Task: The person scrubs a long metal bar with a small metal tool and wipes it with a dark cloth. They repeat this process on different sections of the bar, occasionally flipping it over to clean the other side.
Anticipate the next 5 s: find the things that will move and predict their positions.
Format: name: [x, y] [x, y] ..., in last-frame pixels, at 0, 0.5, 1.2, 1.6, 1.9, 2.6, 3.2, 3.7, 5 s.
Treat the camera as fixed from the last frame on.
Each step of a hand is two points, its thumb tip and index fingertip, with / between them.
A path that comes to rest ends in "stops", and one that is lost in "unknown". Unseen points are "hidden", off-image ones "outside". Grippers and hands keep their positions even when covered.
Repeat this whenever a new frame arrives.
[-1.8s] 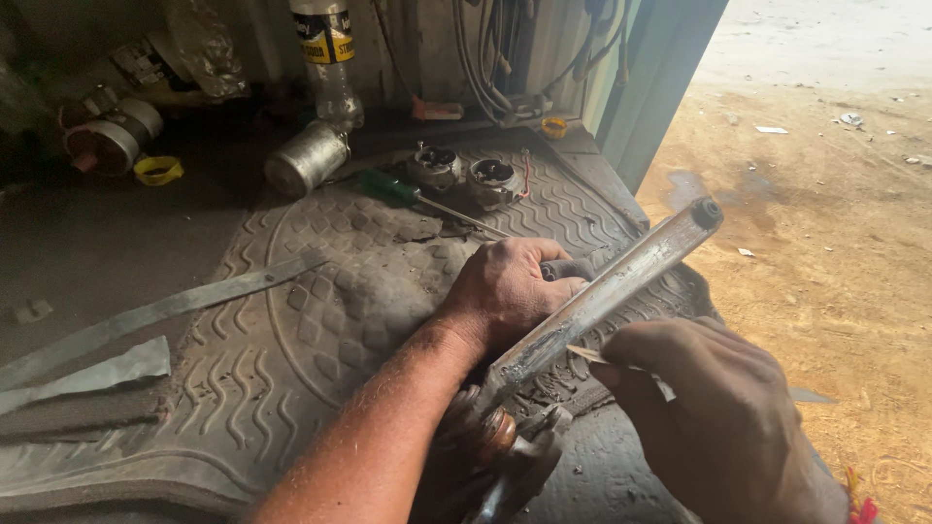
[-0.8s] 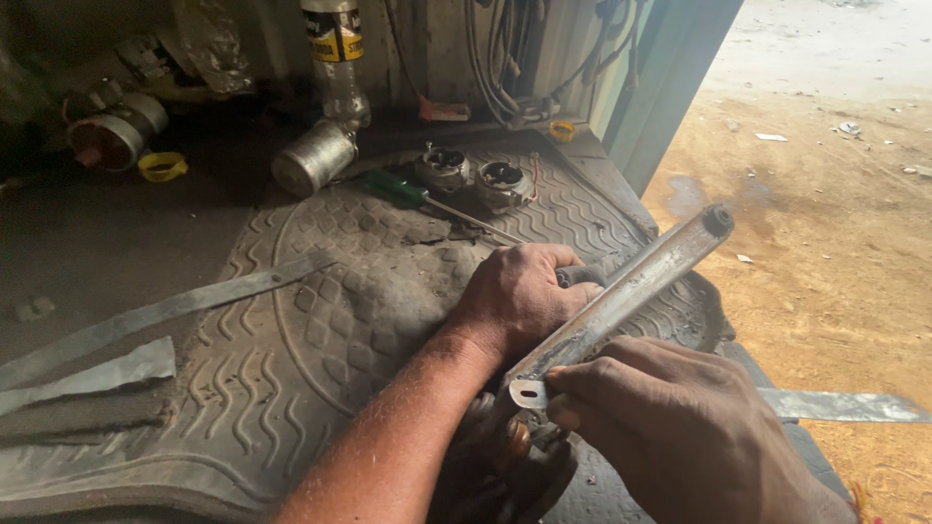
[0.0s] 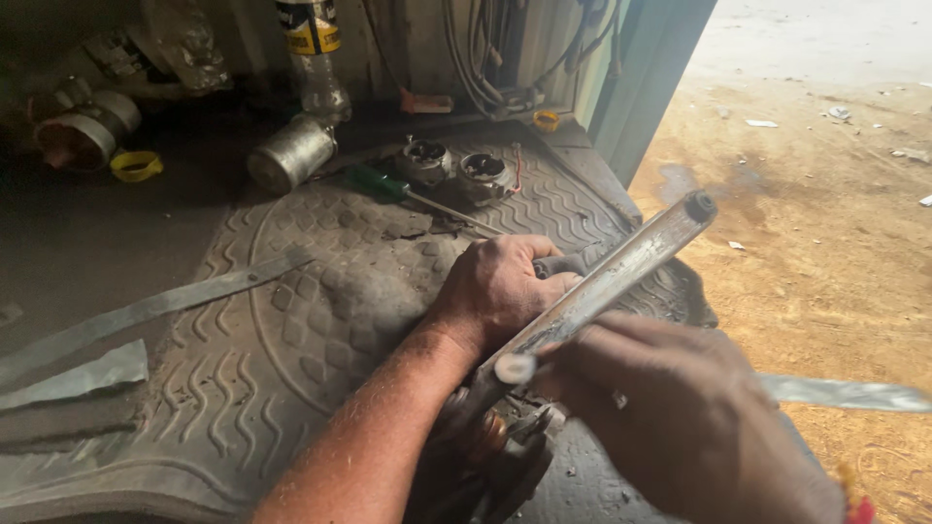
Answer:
long metal bar with ball joint: [574, 311] [558, 321] [553, 313] [555, 312] [556, 315] [562, 304] [547, 316] [561, 310] [562, 319]
hacksaw blade: [783, 389] [829, 384] [822, 387] [840, 380] [847, 347] [833, 341] [821, 358] [815, 340] [844, 326]
dark cloth: [556, 266] [551, 268] [553, 264] [552, 264] [548, 269] [547, 268] [566, 239] stops
left hand: [576, 281]/[568, 269] [573, 281]/[562, 267] [575, 279]/[566, 268] [573, 277]/[563, 262] [573, 281]/[561, 271] [580, 285]/[574, 285] [600, 238]/[597, 254] [611, 241]/[611, 260] [617, 245]/[618, 259]
right hand: [545, 384]/[561, 372] [598, 340]/[607, 338] [578, 345]/[589, 332] [616, 320]/[628, 330] [636, 290]/[640, 295] [628, 293]/[659, 306] [627, 304]/[645, 310] [626, 306]/[653, 317] [662, 286]/[654, 284]

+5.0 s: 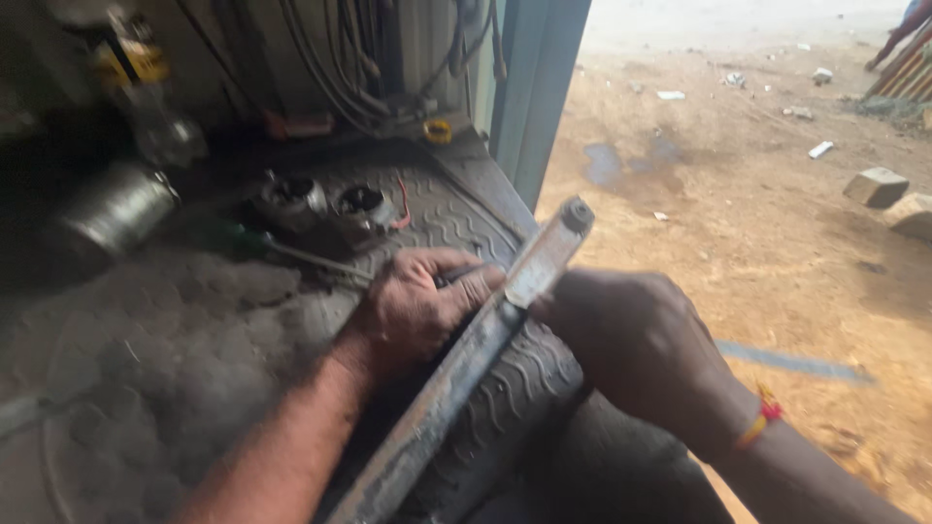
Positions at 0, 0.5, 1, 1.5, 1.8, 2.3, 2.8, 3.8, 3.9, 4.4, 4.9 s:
long metal bar with ball joint: [454, 376] [450, 372] [458, 367] [455, 379] [444, 384] [445, 393] [442, 399] [435, 382] [432, 389] [439, 377] [432, 371]
hacksaw blade: [743, 352] [745, 342] [746, 369] [746, 371] [744, 362] [730, 384] [734, 359] [772, 392] [765, 413] [741, 343] [744, 366]
right hand: [555, 325]/[547, 322] [547, 307]/[555, 309] [533, 337]/[559, 346] [525, 351]/[541, 358] [530, 350]/[526, 348] [510, 369]/[526, 366] [521, 357]/[520, 348] [564, 274]/[568, 277] [576, 282]/[571, 270] [560, 247]/[577, 245] [557, 254]/[569, 256]

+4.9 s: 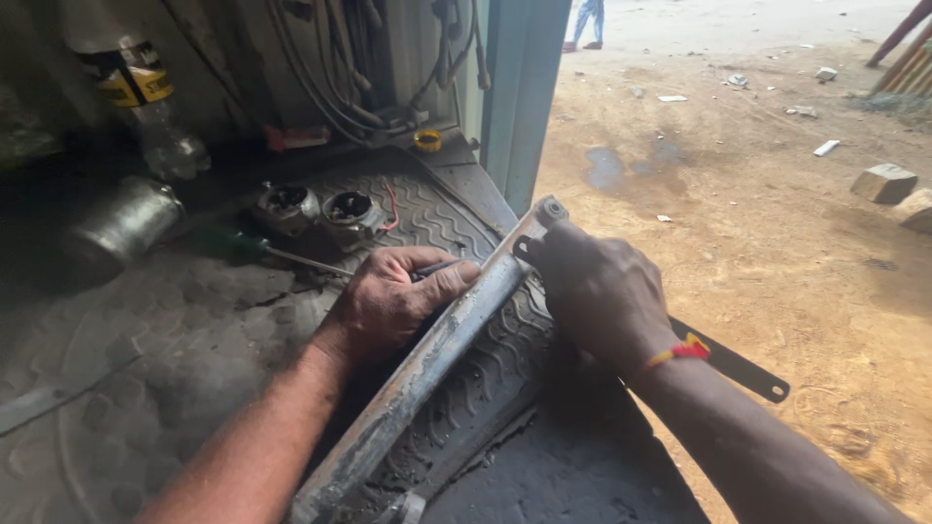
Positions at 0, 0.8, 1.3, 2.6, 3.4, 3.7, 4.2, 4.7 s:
long metal bar with ball joint: [417, 371] [414, 378] [414, 377] [406, 385] [411, 383] [412, 392] [414, 383] [387, 398]
hacksaw blade: [719, 358] [723, 391] [505, 272] [729, 428] [676, 397] [676, 402] [669, 397] [691, 417]
dark cloth: [431, 269] [428, 275] [424, 271] hidden hidden hidden hidden [352, 359]
left hand: [472, 277]/[480, 289] [471, 280]/[481, 291] [470, 269]/[483, 285] [461, 261]/[472, 285] [471, 265]/[482, 286] [472, 268]/[481, 286] [470, 261]/[478, 283] [362, 310]/[377, 307]
right hand: [537, 255]/[549, 256] [532, 266]/[541, 274] [524, 281]/[539, 253] [487, 316]/[494, 285] [483, 331]/[487, 306] [481, 336]/[482, 311] [472, 337]/[474, 317] [475, 346]/[484, 328]

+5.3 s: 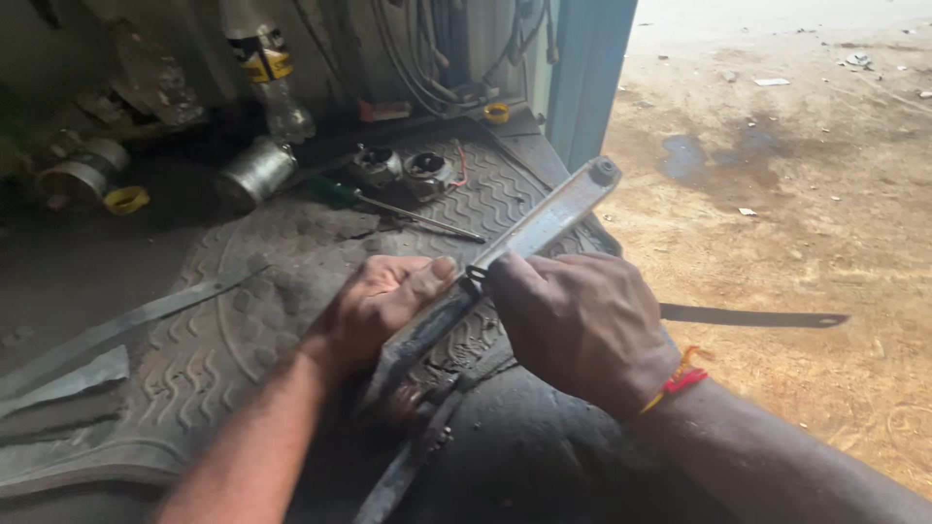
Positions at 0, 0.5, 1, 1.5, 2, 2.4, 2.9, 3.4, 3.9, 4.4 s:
long metal bar with ball joint: [459, 298] [448, 307] [466, 295] [468, 287] [463, 287] [474, 271] [600, 172] [565, 196] [474, 261] [533, 227]
hacksaw blade: [692, 314] [666, 308] [719, 312] [708, 306] [710, 308] [615, 192] [618, 188] [593, 198] [583, 202] [583, 207]
dark cloth: hidden hidden hidden hidden hidden [359, 250] [451, 234] [543, 218] [355, 364] [518, 248]
left hand: [447, 270]/[442, 312] [453, 268]/[456, 305] [455, 274]/[459, 304] [458, 273]/[465, 296] [455, 269]/[464, 292] [321, 176]/[359, 199] [600, 179]/[593, 164] [529, 270]/[537, 232] [313, 406]/[321, 359] [510, 302]/[512, 237]
right hand: [516, 275]/[519, 281] [488, 288]/[503, 303] [547, 243]/[555, 254] [540, 237]/[547, 247] [544, 242]/[547, 250] [624, 217]/[627, 212] [623, 220]/[625, 201] [609, 226]/[604, 213] [606, 225]/[597, 216] [601, 230]/[593, 218]

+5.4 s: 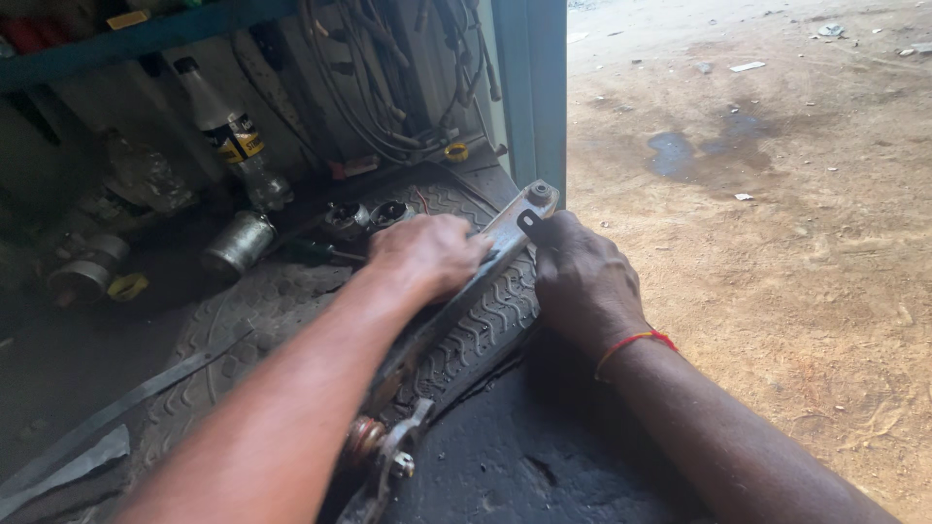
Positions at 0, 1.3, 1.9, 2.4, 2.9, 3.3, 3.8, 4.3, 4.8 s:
long metal bar with ball joint: [444, 309] [435, 299] [454, 285] [404, 321] [408, 334] [402, 342] [409, 346] [399, 357] [394, 362]
hacksaw blade: [530, 221] [517, 225] [518, 225] [612, 305] [597, 265] [584, 261] [577, 266] [569, 272] [549, 286]
dark cloth: hidden hidden hidden [308, 404] [327, 414] [333, 411] [346, 403] [335, 413] [340, 409]
left hand: [489, 237]/[462, 246] [410, 321]/[376, 340] [450, 273]/[423, 288] [319, 437]/[328, 413] [363, 452]/[348, 425] [366, 449]/[348, 418] [369, 449]/[352, 416] [367, 449]/[350, 409] [362, 441]/[348, 413]
right hand: [541, 238]/[537, 226] [536, 245]/[536, 234] [533, 245]/[531, 232] [477, 286]/[466, 277] [466, 282]/[462, 287] [457, 308]/[447, 302] [445, 325]/[432, 322] [426, 343]/[415, 335] [415, 354]/[399, 344]

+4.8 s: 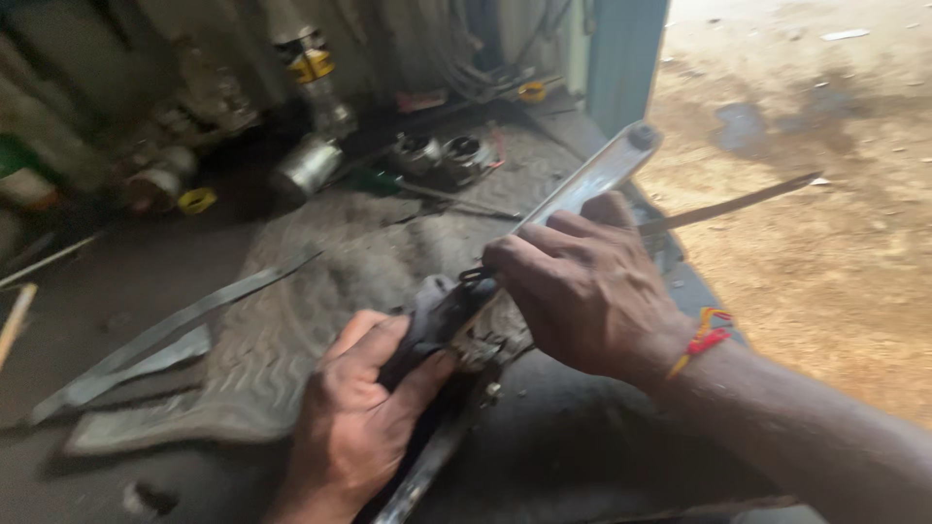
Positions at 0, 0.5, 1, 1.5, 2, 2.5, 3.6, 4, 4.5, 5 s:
long metal bar with ball joint: [478, 288] [476, 290] [530, 248] [530, 262] [506, 276] [502, 270] [503, 216] stops
hacksaw blade: [673, 221] [685, 215] [703, 220] [711, 226] [706, 229] [711, 235] [724, 241] [728, 239] [729, 238] [743, 235]
dark cloth: [422, 327] [344, 328] [473, 289] [442, 327] [371, 313] [467, 340] [204, 193] [426, 221] [443, 304] [401, 229]
left hand: [445, 361]/[428, 333] [291, 324]/[311, 324] [464, 382]/[482, 326] [370, 427]/[396, 393] [278, 418]/[324, 358] [458, 385]/[464, 330] [197, 129]/[194, 135] [445, 305]/[431, 240] [475, 382]/[456, 314] [503, 233]/[465, 182]
right hand: [506, 281]/[492, 268] [522, 254]/[520, 255] [546, 223]/[546, 225] [551, 220]/[549, 216] [547, 225]/[551, 219] [550, 217]/[551, 213] [565, 210]/[565, 208] [569, 210]/[568, 205] [567, 202]/[566, 198] [577, 197]/[577, 191]

